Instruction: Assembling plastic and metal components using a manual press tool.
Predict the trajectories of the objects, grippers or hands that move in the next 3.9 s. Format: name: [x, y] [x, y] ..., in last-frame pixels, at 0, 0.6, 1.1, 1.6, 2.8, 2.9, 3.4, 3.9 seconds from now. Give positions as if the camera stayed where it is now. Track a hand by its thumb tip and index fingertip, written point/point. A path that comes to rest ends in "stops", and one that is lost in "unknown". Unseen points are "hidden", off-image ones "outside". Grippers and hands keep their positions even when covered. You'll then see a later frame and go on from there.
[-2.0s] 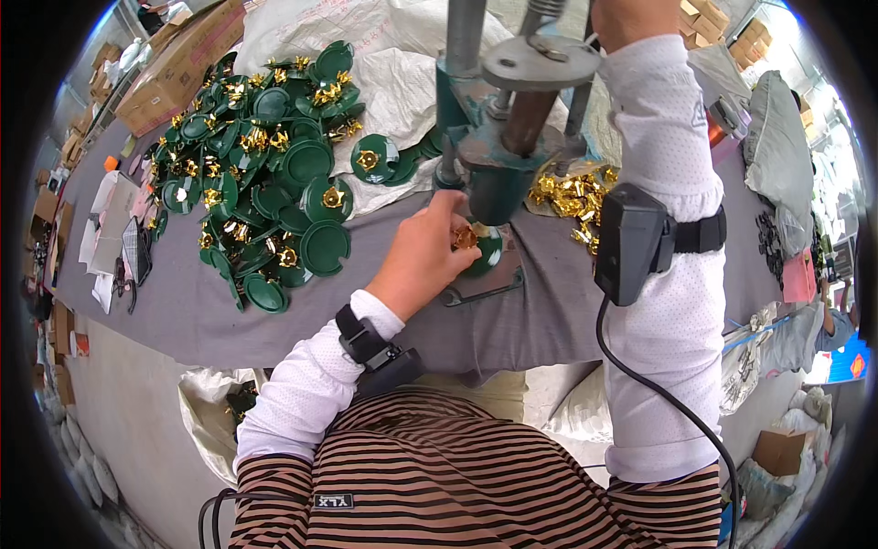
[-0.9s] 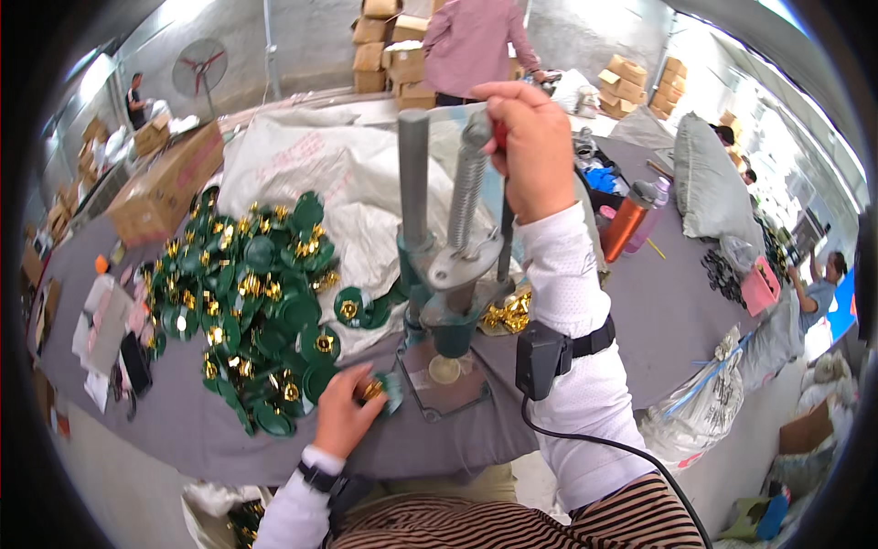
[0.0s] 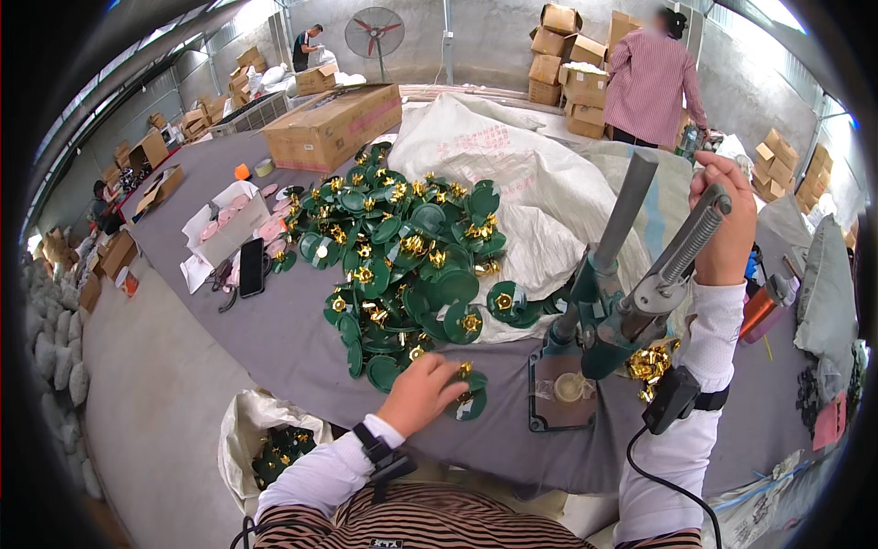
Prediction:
press lever with red grip: [697, 226] [684, 271] [659, 395] [697, 239] [713, 239] [700, 235] [693, 249] [687, 294]
green disc with gold cup: [522, 373] [568, 385] [575, 384] [555, 385] hidden hidden hidden hidden
green disc with gold cup: [384, 372] [384, 372] [384, 372] [384, 372] [382, 359] [394, 368] [564, 384] [571, 381]
left hand: [467, 395]/[461, 374] [557, 389]/[556, 359] [568, 393]/[569, 352] [556, 384]/[547, 349] [387, 374]/[384, 350] [396, 380]/[396, 354] [563, 390]/[560, 368] [566, 386]/[568, 361]
right hand: [713, 165]/[699, 153] [706, 152]/[692, 141] [661, 476]/[653, 483] [717, 155]/[710, 137] [717, 143]/[710, 122] [715, 139]/[704, 125] [712, 140]/[697, 130] [778, 237]/[759, 218]

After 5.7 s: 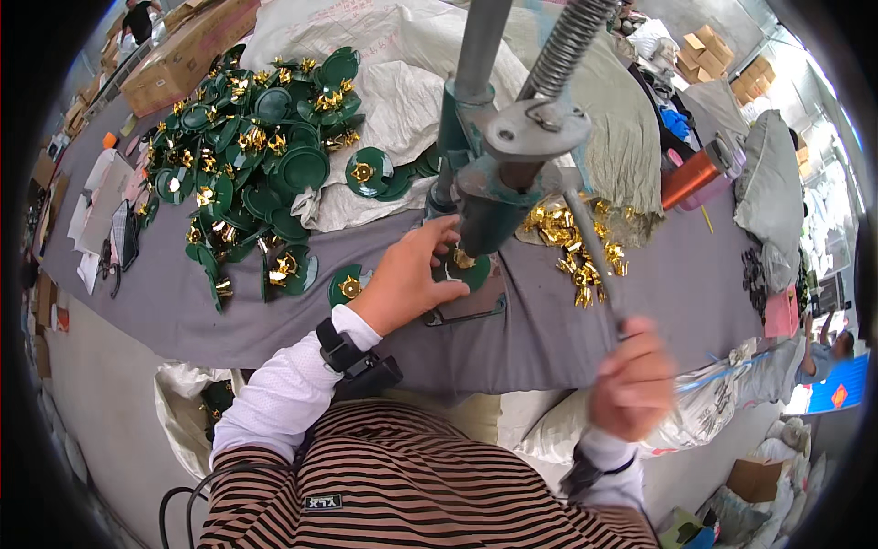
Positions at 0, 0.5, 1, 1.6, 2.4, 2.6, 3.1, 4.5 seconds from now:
press lever with red grip: [598, 261] [611, 96] [612, 61] [614, 73] [627, 125] [613, 249] [631, 131] [649, 223]
green disc with gold cup: [351, 287] [351, 287] [316, 340] hidden hidden hidden hidden hidden
green disc with gold cup: [466, 265] [468, 269] [326, 323] hidden hidden hidden hidden hidden
green disc with gold cup: [218, 290] [218, 290] [218, 290] [223, 281] [478, 266] [467, 263] [459, 265] [362, 303]
green disc with gold cup: [270, 274] [270, 274] [270, 274] [270, 274] [270, 274] [270, 274] [270, 274] [470, 265]
left hand: [468, 283]/[450, 226] [476, 266]/[460, 230] [332, 330]/[321, 313] [223, 297]/[224, 276] [491, 277]/[475, 249] [480, 277]/[460, 246] [471, 273]/[458, 247] [466, 278]/[454, 246]
right hand: [654, 371]/[635, 369] outside outside outside outside [691, 391]/[663, 384] [736, 37]/[710, 2] [769, 287]/[759, 291]

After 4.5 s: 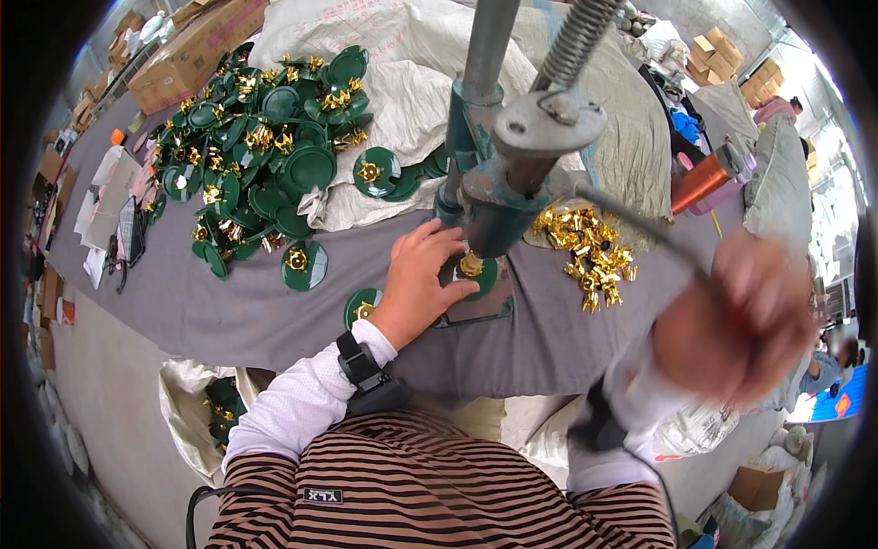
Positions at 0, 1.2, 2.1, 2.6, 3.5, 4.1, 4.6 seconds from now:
press lever with red grip: [656, 236] [617, 70] [609, 94] [590, 272] [633, 72] [600, 97] [627, 133]
green disc with gold cup: [364, 310] [308, 345] hidden hidden hidden hidden hidden
green disc with gold cup: [473, 272] [314, 337] hidden hidden hidden hidden hidden
green disc with gold cup: [303, 264] [303, 264] [469, 269] [469, 268] [355, 301] stops
green disc with gold cup: [294, 221] [294, 221] [294, 221] [294, 221] [286, 219] [468, 272] [462, 262]
left hand: [469, 285]/[457, 253] [303, 349]/[297, 336] [467, 275]/[462, 247] [476, 275]/[463, 239] [289, 246]/[296, 234] [455, 273]/[463, 251] [456, 272]/[445, 248]
right hand: [775, 304]/[766, 307] outside outside [606, 392]/[591, 388] outside outside [739, 39]/[697, 4]

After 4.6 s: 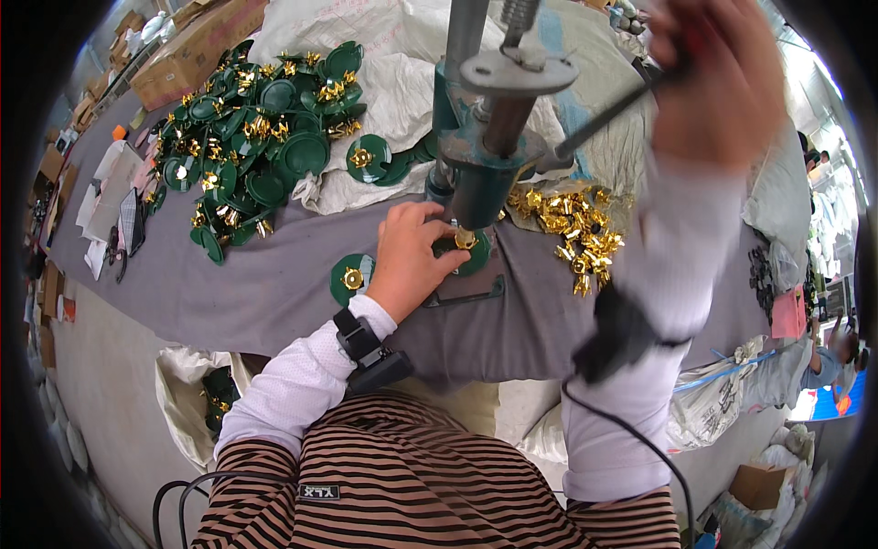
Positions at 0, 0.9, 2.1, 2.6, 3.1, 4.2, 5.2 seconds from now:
press lever with red grip: [620, 106] [621, 52] outside outside outside [606, 104] [644, 77]
green disc with gold cup: [464, 247] [365, 268] hidden hidden hidden hidden hidden
green disc with gold cup: hidden hidden hidden [396, 254] [411, 244] [456, 250] [369, 257]
left hand: [458, 256]/[448, 231] [380, 256]/[373, 229] [233, 248]/[222, 230] [396, 255]/[389, 231] [428, 253]/[419, 223] [427, 268]/[416, 220] [381, 244]/[370, 209]
right hand: [723, 12]/outside outside outside outside outside outside outside

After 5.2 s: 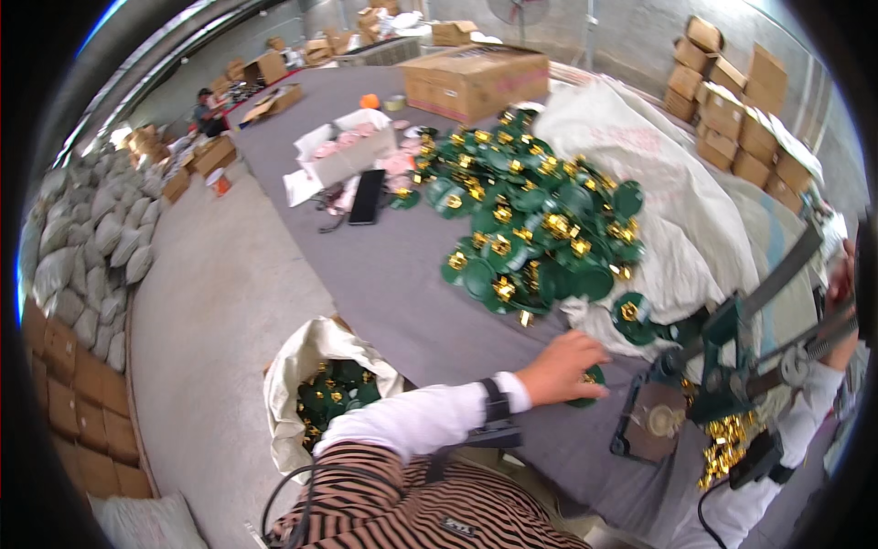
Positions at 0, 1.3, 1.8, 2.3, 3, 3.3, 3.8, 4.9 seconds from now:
press lever with red grip: [816, 336] [735, 450] [813, 322] [817, 324] [777, 324] [768, 310] [769, 307] [745, 448]
green disc with gold cup: [584, 386] [573, 375] [573, 375] [459, 391] hidden hidden hidden hidden
green disc with gold cup: [632, 314] [669, 420] [634, 410] [479, 385] hidden hidden hidden hidden
green disc with gold cup: hidden hidden hidden hidden hidden hidden [621, 399] [665, 419]
left hand: [598, 381]/[607, 351] [652, 430]/[671, 388] [634, 410]/[643, 378] [471, 387]/[472, 377] [483, 288]/[470, 233] [475, 311]/[463, 290] [619, 396]/[623, 374] [654, 435]/[669, 393]
right hand: [853, 256]/[845, 240] [700, 535]/[692, 529] [852, 240]/[848, 215] [846, 239]/[840, 220] [827, 238]/[821, 225] [824, 229]/[818, 218] [820, 225]/[812, 215] [724, 535]/[711, 535]

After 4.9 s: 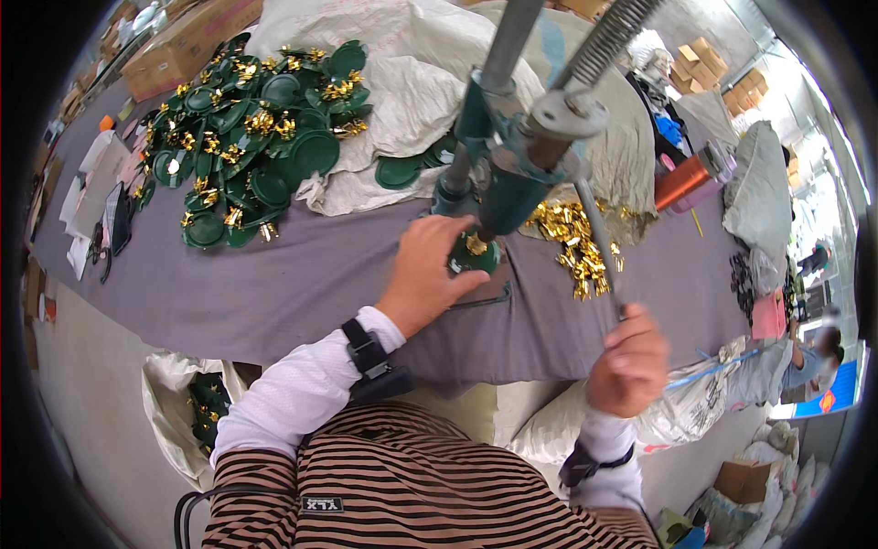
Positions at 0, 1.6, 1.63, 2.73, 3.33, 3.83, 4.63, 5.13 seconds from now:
press lever with red grip: [601, 244] [601, 93] [604, 97] [628, 79] [640, 89] [625, 78] [618, 236] [657, 117]
green disc with gold cup: [475, 253] [350, 266] [350, 266] [403, 293] hidden hidden hidden hidden
green disc with gold cup: hidden [456, 258] [465, 261] [410, 271] hidden hidden hidden hidden
green disc with gold cup: [204, 229] [204, 229] [204, 229] [204, 229] [204, 229] [229, 266] [476, 254] [471, 255]
left hand: [480, 275]/[469, 223] [447, 257]/[445, 218] [466, 268]/[465, 228] [420, 257]/[405, 235] [204, 383]/[196, 369] [241, 284]/[232, 251] [483, 267]/[465, 232] [479, 268]/[468, 244]
right hand: [645, 360]/[626, 365] outside outside outside outside outside [691, 358]/[664, 361] [725, 37]/[696, 11]

